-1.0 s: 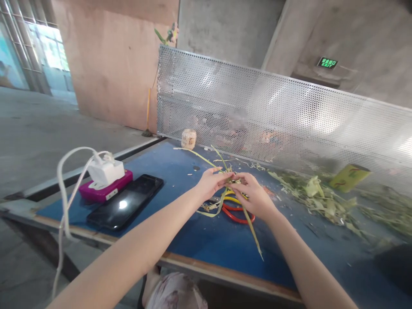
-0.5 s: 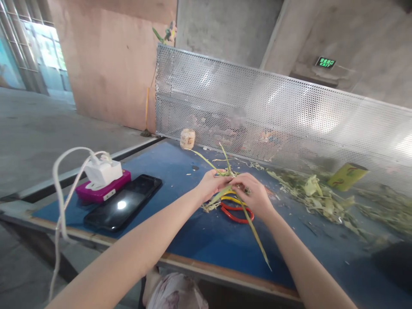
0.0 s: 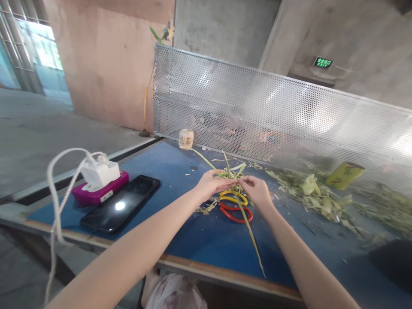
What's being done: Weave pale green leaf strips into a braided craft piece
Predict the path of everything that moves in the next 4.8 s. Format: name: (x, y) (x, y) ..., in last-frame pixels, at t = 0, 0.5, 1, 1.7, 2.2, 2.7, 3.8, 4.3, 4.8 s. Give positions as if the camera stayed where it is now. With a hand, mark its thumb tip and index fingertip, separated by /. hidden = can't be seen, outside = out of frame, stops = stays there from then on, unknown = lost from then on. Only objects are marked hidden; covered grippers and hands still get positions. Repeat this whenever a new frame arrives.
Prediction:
left hand: (234, 180)/(225, 171) (232, 180)/(223, 170) (233, 184)/(226, 172) (236, 187)/(229, 173) (234, 184)/(227, 170) (232, 181)/(232, 178) (236, 185)/(235, 178) (235, 187)/(233, 176) (232, 185)/(228, 175)
right hand: (239, 181)/(239, 185) (236, 193)/(230, 187) (240, 182)/(239, 182) (238, 181)/(239, 185) (239, 182)/(237, 187) (241, 185)/(235, 183) (236, 180)/(240, 182) (236, 179)/(243, 182) (236, 179)/(240, 183)

